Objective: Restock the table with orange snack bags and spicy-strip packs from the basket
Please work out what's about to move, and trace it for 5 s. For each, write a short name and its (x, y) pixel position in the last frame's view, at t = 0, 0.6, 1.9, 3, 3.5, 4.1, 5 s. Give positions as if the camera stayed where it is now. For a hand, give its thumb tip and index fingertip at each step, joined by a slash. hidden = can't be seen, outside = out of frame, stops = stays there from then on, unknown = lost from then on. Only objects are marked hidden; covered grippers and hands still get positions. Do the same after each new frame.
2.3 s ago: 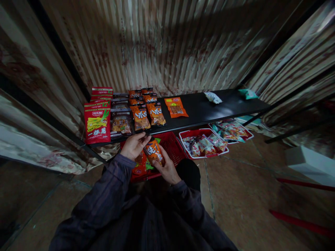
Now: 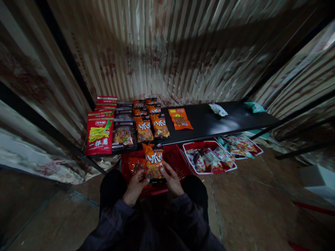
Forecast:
orange snack bag: (154, 162) (156, 155) (157, 150) (157, 157) (150, 137) (145, 133) (145, 131)
left hand: (152, 179)/(148, 172) (150, 171)/(148, 162) (147, 160)/(146, 153) (150, 160)/(148, 158) (146, 150)/(142, 141) (142, 147)/(138, 140) (143, 144)/(137, 135)
right hand: (162, 168)/(160, 160) (161, 161)/(161, 154) (161, 167)/(162, 154) (163, 175)/(164, 161) (156, 152)/(158, 141) (151, 147)/(155, 135) (148, 143)/(154, 135)

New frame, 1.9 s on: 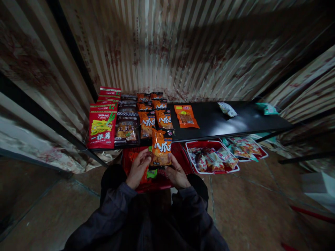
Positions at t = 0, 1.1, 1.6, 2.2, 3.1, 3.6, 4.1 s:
orange snack bag: (162, 148) (161, 155) (155, 133) (150, 129) (150, 127) stops
left hand: (151, 158)/(149, 150) (154, 157)/(152, 155) (150, 147)/(146, 137) (146, 143)/(141, 135) (146, 140)/(141, 131) stops
right hand: (165, 166)/(166, 152) (167, 174)/(167, 159) (160, 150)/(162, 138) (155, 144)/(159, 132) (153, 139)/(158, 132) stops

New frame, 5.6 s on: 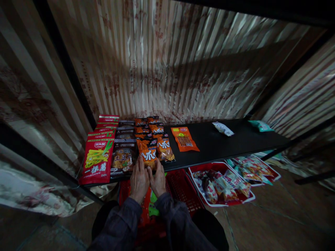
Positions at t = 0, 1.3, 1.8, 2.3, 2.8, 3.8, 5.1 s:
orange snack bag: (148, 153) (165, 150) (164, 149) (162, 153) (150, 151) stops
left hand: (144, 168)/(142, 156) (162, 166)/(159, 153) (161, 164)/(158, 152) (158, 167)/(155, 153) (147, 164)/(144, 154) (148, 165)/(144, 155) (151, 166)/(143, 155)
right hand: (150, 168)/(156, 158) (166, 164)/(171, 156) (165, 164)/(170, 156) (162, 165)/(168, 156) (153, 164)/(158, 155) stops

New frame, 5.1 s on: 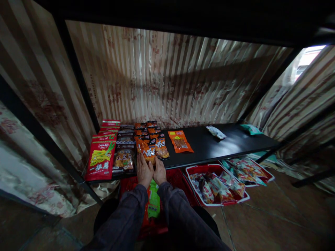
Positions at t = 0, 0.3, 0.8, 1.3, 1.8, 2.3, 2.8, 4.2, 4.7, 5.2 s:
right hand: (151, 163)/(154, 156) (152, 163)/(154, 155) (152, 161)/(153, 151) (152, 165)/(153, 152) (155, 159)/(156, 150) (151, 153)/(157, 143) (153, 154)/(158, 145) (146, 126)/(144, 124) (143, 126)/(143, 126) (143, 124)/(143, 125)

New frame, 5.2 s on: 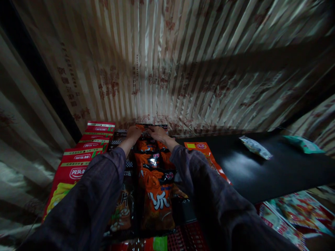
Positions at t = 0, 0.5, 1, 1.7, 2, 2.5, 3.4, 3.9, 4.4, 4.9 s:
left hand: (139, 132)/(142, 132) (139, 132)/(141, 131) (140, 135)/(142, 134) (139, 135)/(142, 135) (138, 135)/(141, 136) (138, 136)/(141, 137) (138, 138)/(141, 139) (136, 135)/(141, 134) (135, 129)/(139, 128) (135, 129)/(138, 128)
right hand: (148, 131)/(148, 131) (148, 131)/(146, 130) (158, 130)/(159, 132) (159, 131)/(162, 135) (158, 131)/(159, 134) (157, 132)/(158, 137) (153, 139)/(154, 141) (155, 136)/(154, 139) (154, 131)/(154, 134) (153, 131)/(154, 133)

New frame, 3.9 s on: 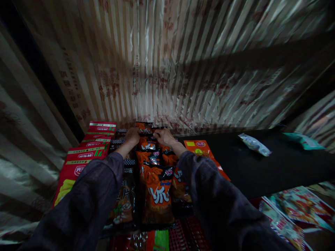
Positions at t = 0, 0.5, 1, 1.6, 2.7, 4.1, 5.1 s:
orange snack bag: (159, 195) (159, 195) (159, 195) (159, 195) (159, 195) (152, 185) (152, 185)
orange snack bag: (149, 159) (149, 159) (149, 159) (149, 159) (149, 159) (147, 151) (147, 152)
left hand: (136, 134)/(141, 133) (136, 129)/(139, 128) (135, 129)/(139, 128) (134, 129)/(136, 128) (135, 149)/(138, 149) (152, 206)/(167, 187) (136, 146)/(135, 142)
right hand: (155, 135)/(154, 138) (154, 130)/(154, 133) (153, 130)/(153, 132) (153, 131)/(151, 129) (157, 149)/(154, 151) (154, 142)/(151, 143) (157, 144)/(155, 140)

